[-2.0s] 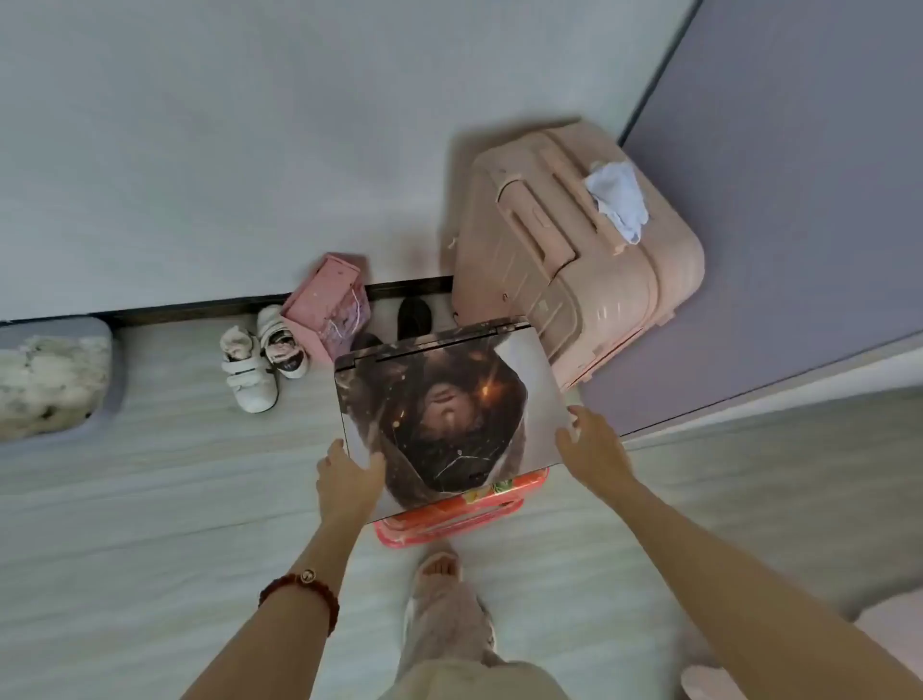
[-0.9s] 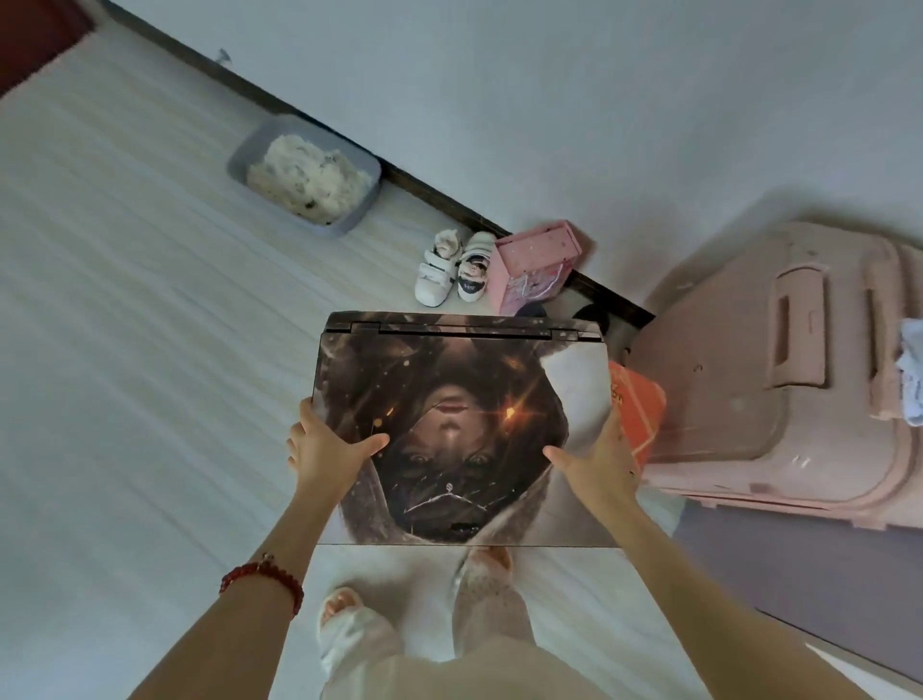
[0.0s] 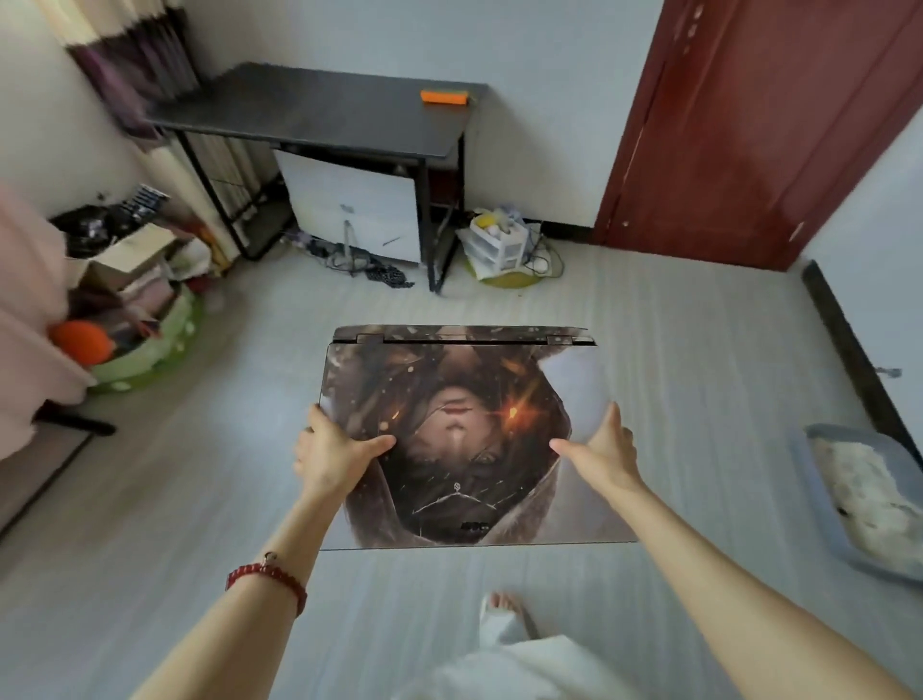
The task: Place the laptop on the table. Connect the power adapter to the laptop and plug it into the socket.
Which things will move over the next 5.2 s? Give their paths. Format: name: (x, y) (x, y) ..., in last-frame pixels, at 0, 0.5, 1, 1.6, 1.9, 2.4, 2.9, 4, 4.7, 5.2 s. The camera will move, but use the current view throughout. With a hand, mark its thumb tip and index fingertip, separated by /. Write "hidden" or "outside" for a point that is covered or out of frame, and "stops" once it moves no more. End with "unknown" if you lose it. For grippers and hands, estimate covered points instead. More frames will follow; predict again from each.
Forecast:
laptop with printed portrait lid: (464, 436) (311, 173) (227, 75) (263, 36) (278, 35) (294, 47) (297, 52) (256, 23) stops
left hand: (396, 436)/(332, 416) (283, 250)/(226, 248) (223, 144)/(178, 141) (261, 90)/(235, 90) (276, 86)/(254, 86) (294, 94)/(278, 94) (295, 98)/(279, 96) (257, 78)/(252, 76) (68, 139)/(60, 145) (107, 203)/(81, 198)
right hand: (549, 439)/(611, 401) (393, 221)/(433, 196) (308, 134)/(342, 120) (325, 93)/(353, 88) (332, 91)/(357, 90) (341, 98)/(362, 97) (343, 102)/(365, 101) (295, 78)/(299, 79) (117, 125)/(113, 130) (113, 180)/(110, 179)

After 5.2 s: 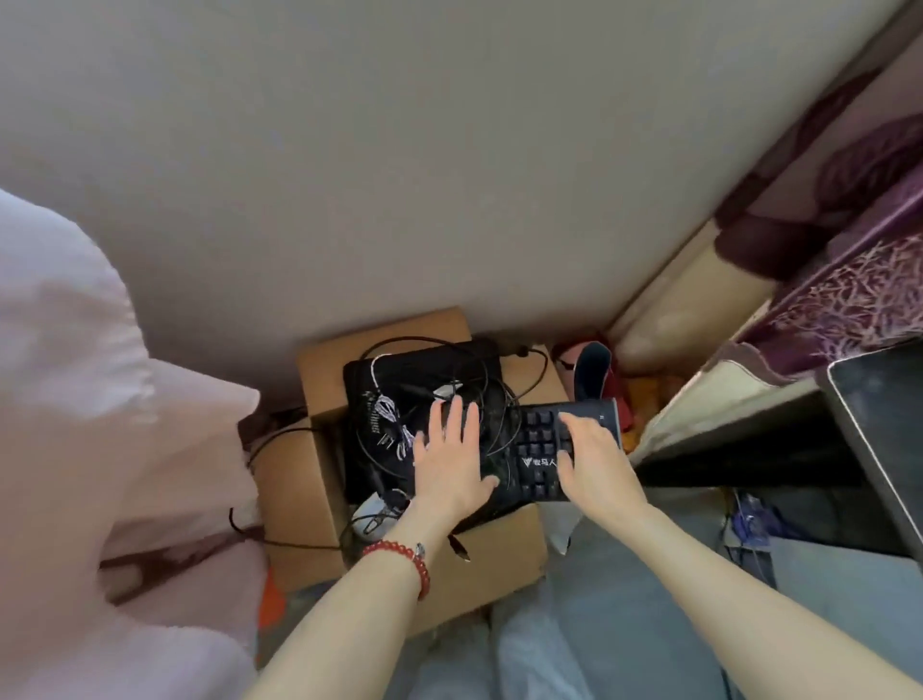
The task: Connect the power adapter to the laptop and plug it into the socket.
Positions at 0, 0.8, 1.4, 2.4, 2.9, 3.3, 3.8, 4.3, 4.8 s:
black power adapter with cables: (447, 426) (434, 446) (449, 315) hidden hidden hidden hidden outside outside
left hand: (497, 469)/(471, 398) (432, 380)/(447, 377) outside unknown
right hand: (559, 446)/(562, 407) (486, 378)/(507, 276) (561, 32)/outside unknown

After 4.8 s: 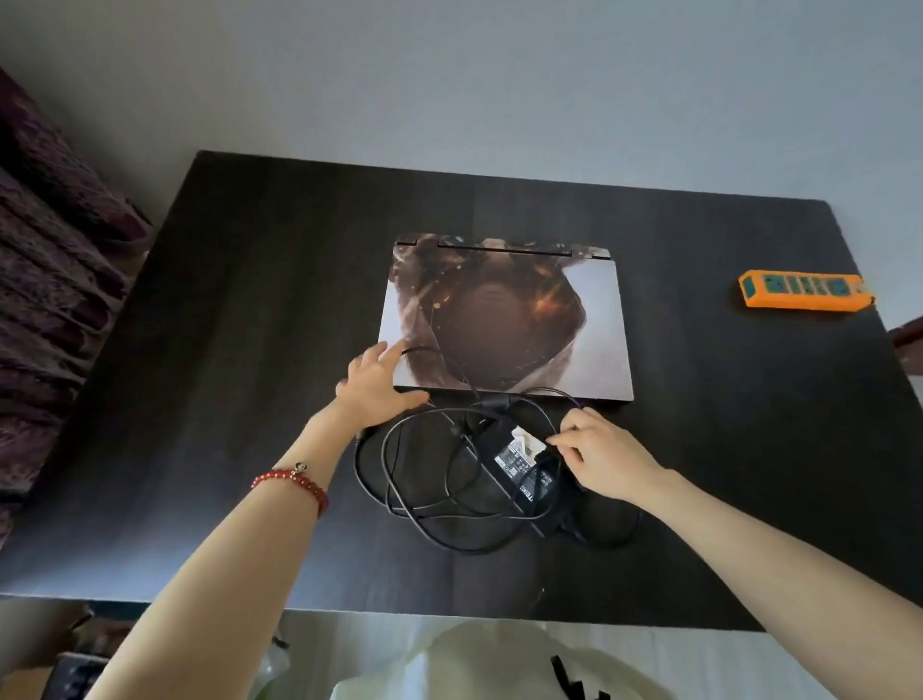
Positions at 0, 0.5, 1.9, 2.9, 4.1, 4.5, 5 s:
black power adapter with cables: (505, 469) (508, 459) (565, 411) (584, 360) stops
left hand: (424, 392)/(400, 339) (396, 356)/(393, 355) (536, 259)/(527, 252) (519, 243)/(517, 249) stops
right hand: (561, 441)/(547, 435) (526, 364)/(507, 358) (678, 225)/(681, 206) (544, 235)/(540, 234) (548, 240)/(526, 236) stops

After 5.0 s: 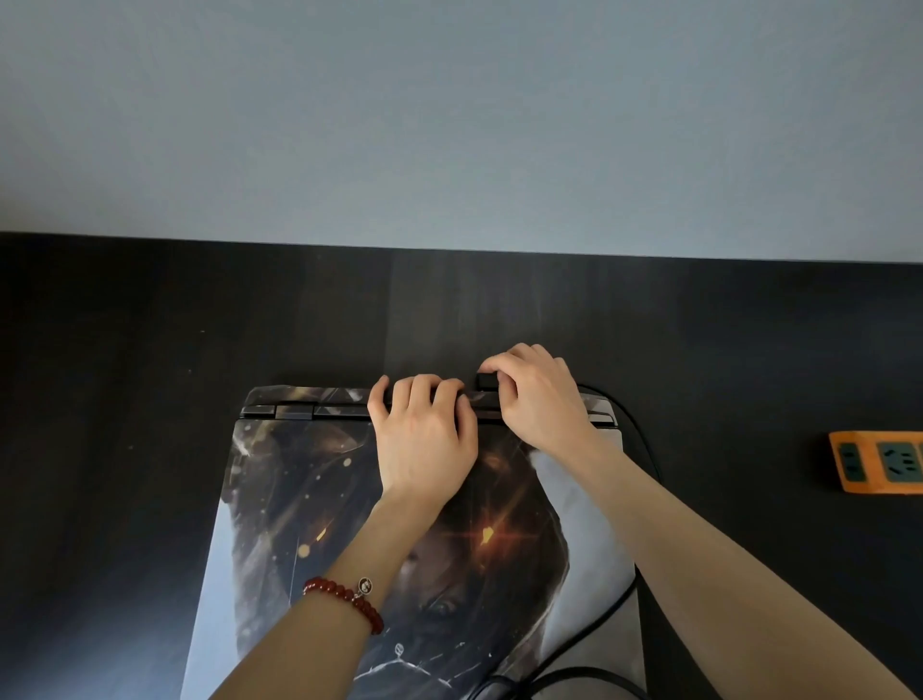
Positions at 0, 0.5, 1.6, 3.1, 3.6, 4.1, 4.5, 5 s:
black power adapter with cables: (562, 642) (565, 640) outside outside (831, 329) (875, 340) (850, 345) (905, 352)
left hand: (454, 398)/(452, 396) (456, 397)/(455, 399) outside (906, 362)/(869, 351) (780, 263)/(754, 220) (826, 289)/(765, 226) (853, 482)/(826, 421) (874, 478)/(847, 420)
right hand: (503, 372)/(483, 368) (504, 377)/(487, 374) outside outside outside outside outside outside

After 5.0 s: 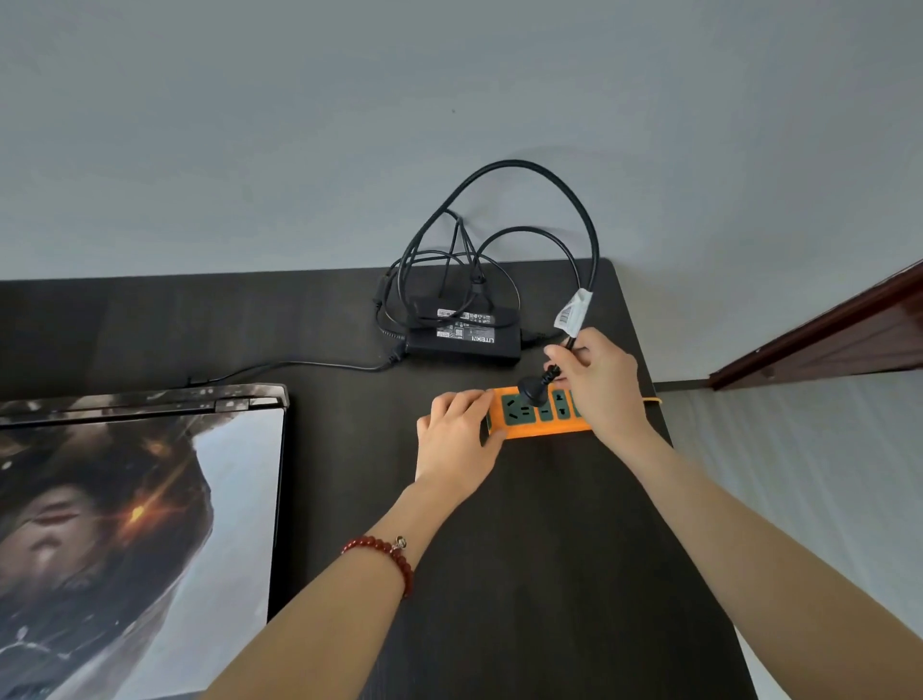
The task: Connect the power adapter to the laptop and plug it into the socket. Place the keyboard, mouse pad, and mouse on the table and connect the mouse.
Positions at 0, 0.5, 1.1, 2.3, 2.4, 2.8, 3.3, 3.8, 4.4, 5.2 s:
left hand: (501, 425)/(489, 383) (489, 433)/(488, 386) (474, 431)/(473, 388) (459, 451)/(442, 402) (460, 451)/(441, 401) (457, 453)/(440, 404) (448, 466)/(437, 423) outside unknown
right hand: (551, 344)/(564, 361) (573, 353)/(578, 364) (524, 379)/(525, 370) (515, 397)/(509, 391) (515, 398)/(509, 390) (516, 401)/(513, 390) (511, 435)/(531, 396) outside outside outside

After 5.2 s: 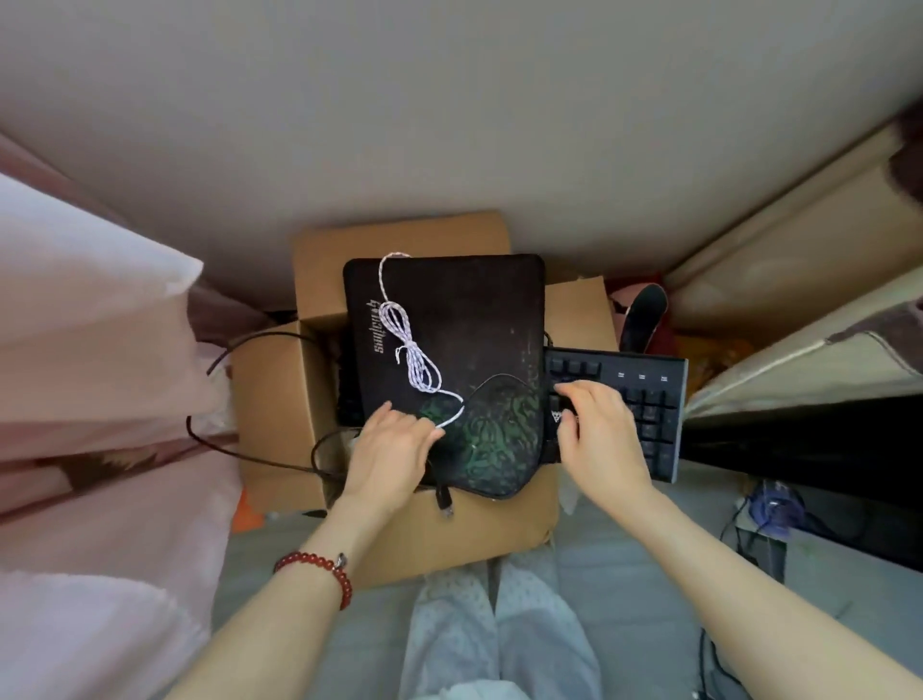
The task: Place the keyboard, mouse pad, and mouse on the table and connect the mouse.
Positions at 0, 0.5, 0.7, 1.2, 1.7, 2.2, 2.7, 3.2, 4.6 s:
black keyboard: (613, 411) (596, 412) (594, 412) (584, 412) (583, 410) (577, 409) (566, 399) (609, 349) hidden
black and green mouse pad: (450, 368) (448, 347) (444, 348) (441, 354) (444, 354) (443, 359) (423, 360) (425, 368) hidden
white wired mouse: (387, 440) (474, 404) (467, 416) (453, 414) (446, 407) (457, 406) (429, 411) (459, 442) hidden
left hand: (434, 429)/(423, 442) (574, 386)/(568, 400) (555, 374)/(564, 386) (500, 416)/(521, 384) (526, 364)/(523, 372) (523, 358)/(533, 332) (457, 372)/(468, 350) (487, 262)/(437, 296) unknown
right hand: (567, 411)/(558, 385) (666, 410)/(714, 389) (647, 408)/(662, 393) (643, 404)/(657, 394) (644, 405)/(657, 394) (639, 402)/(649, 397) (648, 389)/(655, 384) (773, 329)/(784, 319) unknown

